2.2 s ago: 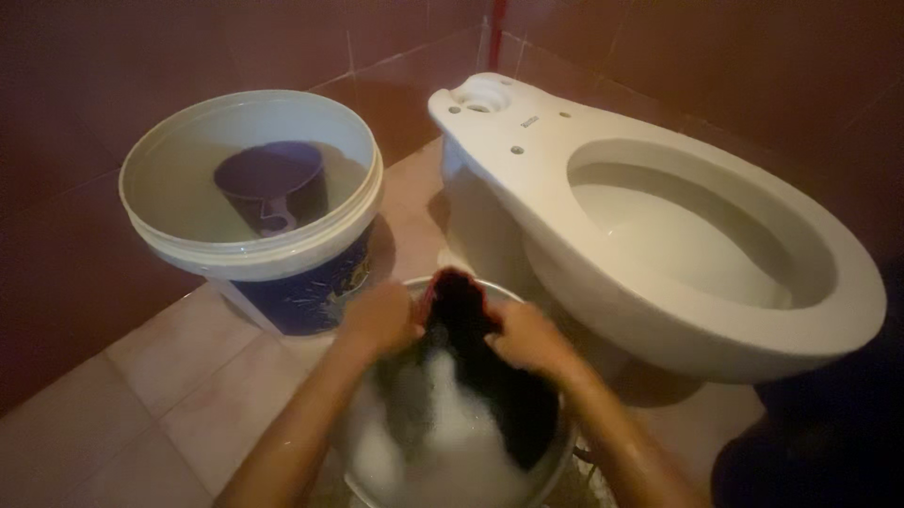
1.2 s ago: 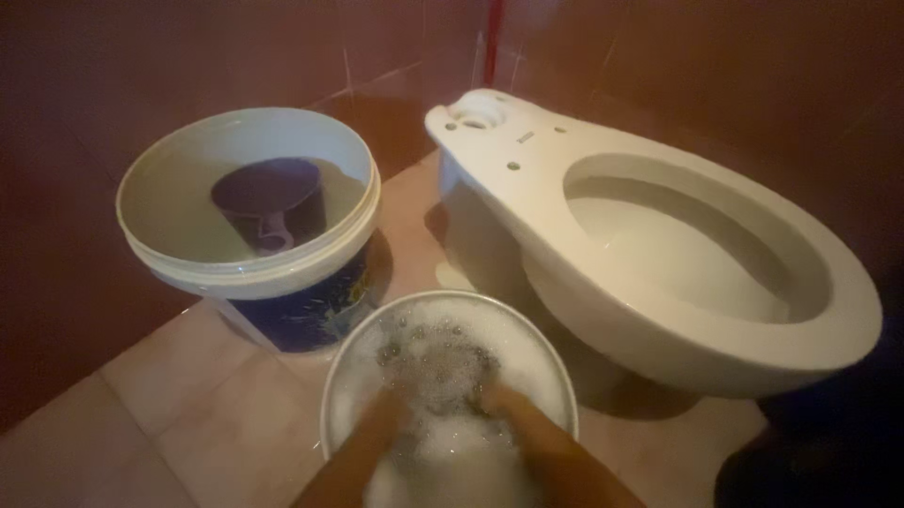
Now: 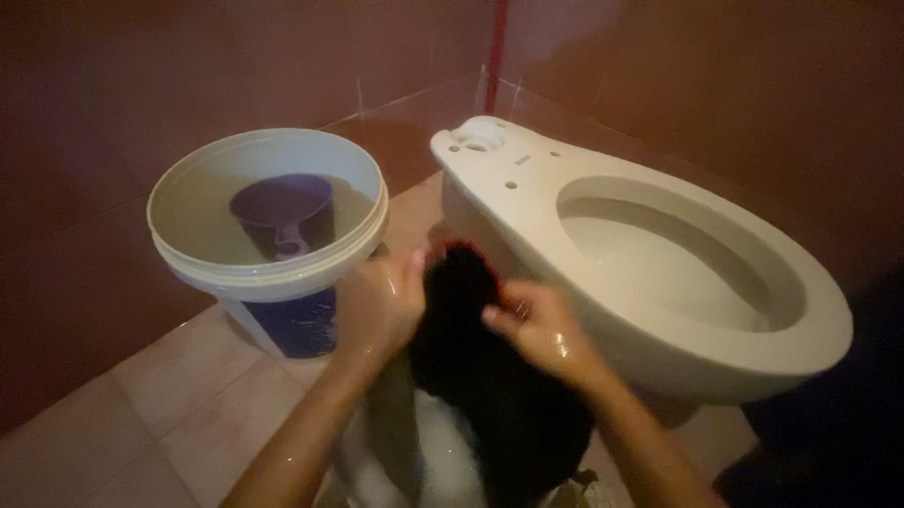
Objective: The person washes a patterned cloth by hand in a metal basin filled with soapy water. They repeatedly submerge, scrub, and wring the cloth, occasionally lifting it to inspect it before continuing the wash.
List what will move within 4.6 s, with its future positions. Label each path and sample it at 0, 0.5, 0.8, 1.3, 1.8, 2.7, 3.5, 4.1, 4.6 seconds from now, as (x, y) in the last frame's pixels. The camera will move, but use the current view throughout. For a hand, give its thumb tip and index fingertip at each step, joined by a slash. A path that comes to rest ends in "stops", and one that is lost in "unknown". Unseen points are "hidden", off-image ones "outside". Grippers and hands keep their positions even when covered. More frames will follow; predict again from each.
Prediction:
patterned cloth with red trim and dark backing: (469, 360) (443, 371) (421, 374) (442, 354) (491, 306) (442, 379) (441, 359) (483, 298) (454, 343)
left hand: (420, 255)/(412, 275) (409, 369)/(400, 378) (421, 381)/(412, 391) (435, 359)/(425, 374) (401, 196)/(398, 238) (402, 368)/(395, 380) (419, 358)/(409, 372) (388, 167)/(385, 207) (402, 247)/(392, 275)
right hand: (490, 317)/(492, 310) (465, 395)/(471, 380) (467, 412)/(471, 401) (482, 368)/(481, 362) (555, 230)/(544, 238) (463, 384)/(470, 375) (460, 380)/(470, 380) (558, 222)/(545, 235) (481, 288)/(492, 308)

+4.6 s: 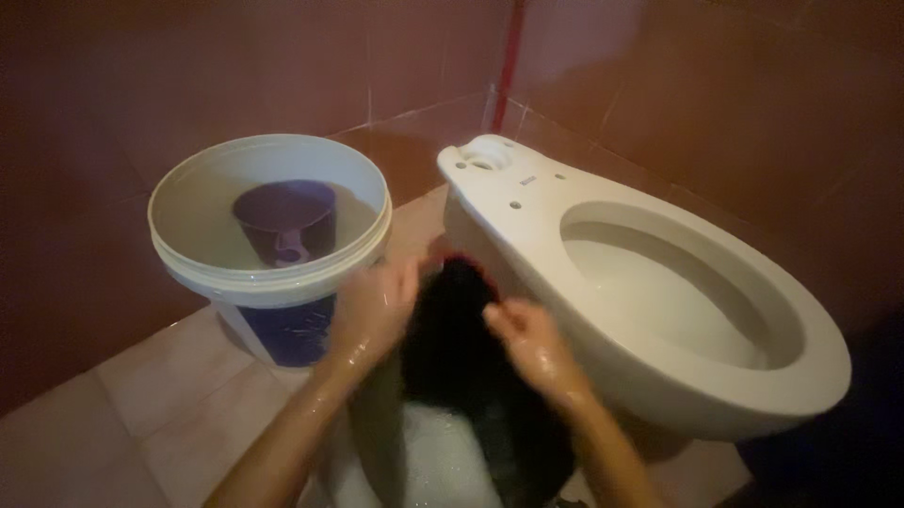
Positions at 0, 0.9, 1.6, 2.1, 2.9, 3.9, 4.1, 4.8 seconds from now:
patterned cloth with red trim and dark backing: (459, 367) (439, 374) (472, 329) (463, 342) (452, 377) (481, 358) (501, 337) (446, 396)
left hand: (412, 266)/(400, 293) (400, 410)/(399, 413) (389, 178)/(385, 211) (406, 198)/(395, 225) (418, 402)/(405, 416) (404, 212)/(395, 250) (411, 178)/(398, 232) (416, 375)/(400, 387)
right hand: (489, 311)/(499, 332) (442, 415)/(454, 420) (507, 223)/(524, 241) (492, 240)/(504, 258) (452, 414)/(464, 425) (535, 271)/(542, 296) (593, 237)/(579, 253) (465, 393)/(476, 402)

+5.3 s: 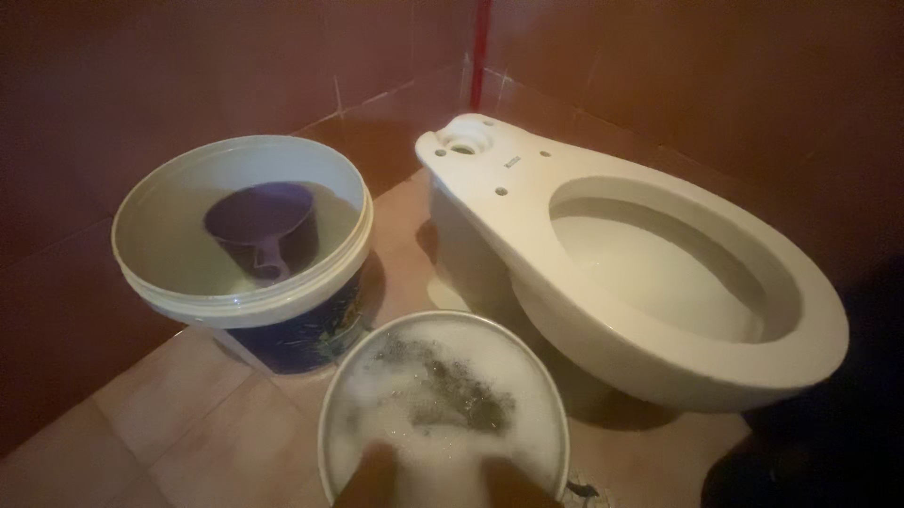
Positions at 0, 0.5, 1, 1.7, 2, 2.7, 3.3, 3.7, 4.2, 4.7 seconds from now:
patterned cloth with red trim and dark backing: (452, 395) (438, 392) (471, 366) (458, 388) (440, 399) (444, 394) (439, 396) (460, 346) (457, 354) (443, 399)
left hand: (423, 404)/(410, 418) (410, 360)/(402, 372) (396, 234)/(396, 247) (414, 321)/(412, 324) (408, 375)/(400, 381) (430, 416)/(420, 423) (399, 314)/(392, 324) (374, 230)/(370, 254) (372, 225)/(369, 246) (407, 375)/(395, 387)
right hand: (443, 413)/(457, 424) (461, 382)/(471, 399) (523, 281)/(533, 307) (470, 335)/(484, 348) (453, 401)/(467, 414) (445, 415)/(460, 426) (467, 348)/(475, 355) (532, 274)/(538, 297) (525, 265)/(548, 302) (456, 376)/(471, 380)

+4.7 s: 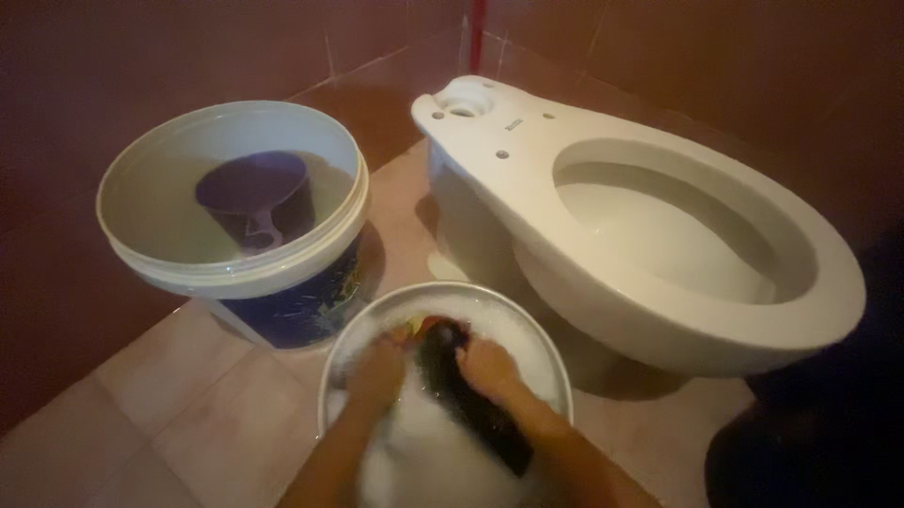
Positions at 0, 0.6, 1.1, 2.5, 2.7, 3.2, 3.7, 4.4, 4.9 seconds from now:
patterned cloth with red trim and dark backing: (445, 374) (451, 383) (439, 359) (451, 365) (447, 371) (442, 364) (445, 356) (487, 275) (455, 338)
left hand: (407, 350)/(396, 362) (418, 385)/(407, 398) (399, 308)/(395, 320) (403, 326)/(393, 342) (407, 345)/(396, 360) (422, 368)/(411, 382) (413, 295)/(410, 310) (336, 74)/(326, 163) (410, 262)/(403, 280)
right hand: (458, 351)/(473, 355) (441, 391)/(455, 393) (457, 317)/(455, 326) (463, 324)/(472, 336) (451, 375)/(466, 385) (445, 379)/(460, 389) (462, 321)/(470, 336) (634, 135)/(576, 155) (469, 287)/(478, 305)

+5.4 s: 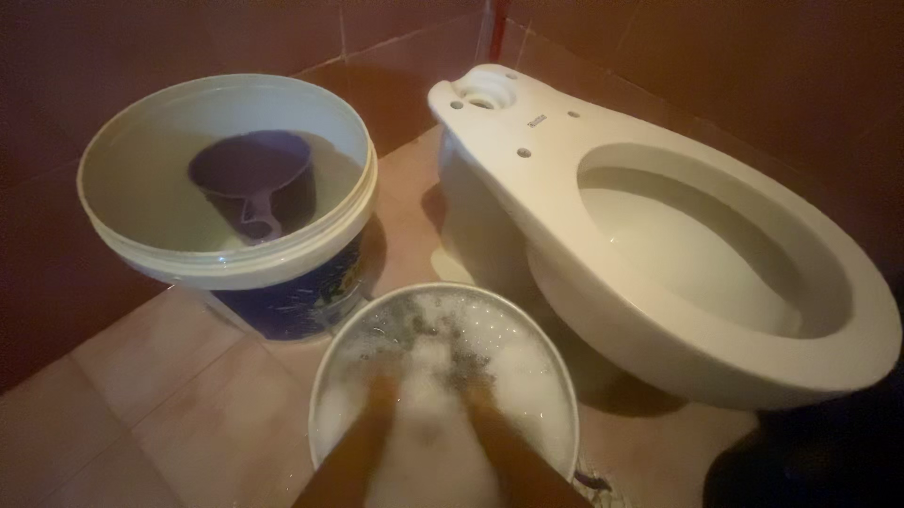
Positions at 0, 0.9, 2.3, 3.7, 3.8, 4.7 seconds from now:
patterned cloth with red trim and dark backing: (441, 360) (445, 366) (440, 369) (478, 326) (493, 315) (444, 366)
left hand: (419, 370)/(405, 386) (408, 288)/(400, 297) (406, 353)/(394, 366) (409, 183)/(411, 217) (405, 123)/(400, 194) (402, 346)/(392, 354)
right hand: (439, 377)/(455, 383) (474, 307)/(476, 314) (457, 352)/(471, 351) (576, 249)/(565, 255) (634, 214)/(612, 208) (458, 364)/(473, 369)

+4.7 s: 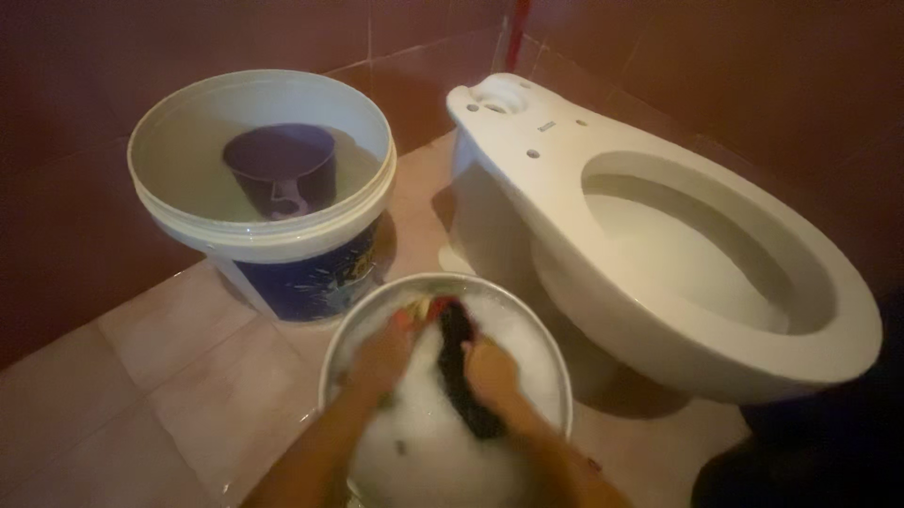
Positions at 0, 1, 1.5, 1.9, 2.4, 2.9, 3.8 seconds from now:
patterned cloth with red trim and dark backing: (449, 356) (449, 359) (488, 328) (482, 373) (478, 340) (487, 275) (490, 305)
left hand: (412, 333)/(402, 341) (443, 287)/(440, 287) (495, 230)/(512, 234) (448, 250)/(449, 127) (534, 244)/(540, 220) (516, 193)/(482, 95) (486, 219)/(477, 201)
right hand: (462, 355)/(475, 362) (453, 309)/(440, 315) (482, 231)/(475, 211) (504, 338)/(494, 300) (612, 324)/(585, 265) (533, 143)/(505, 162) (528, 189)/(528, 177)

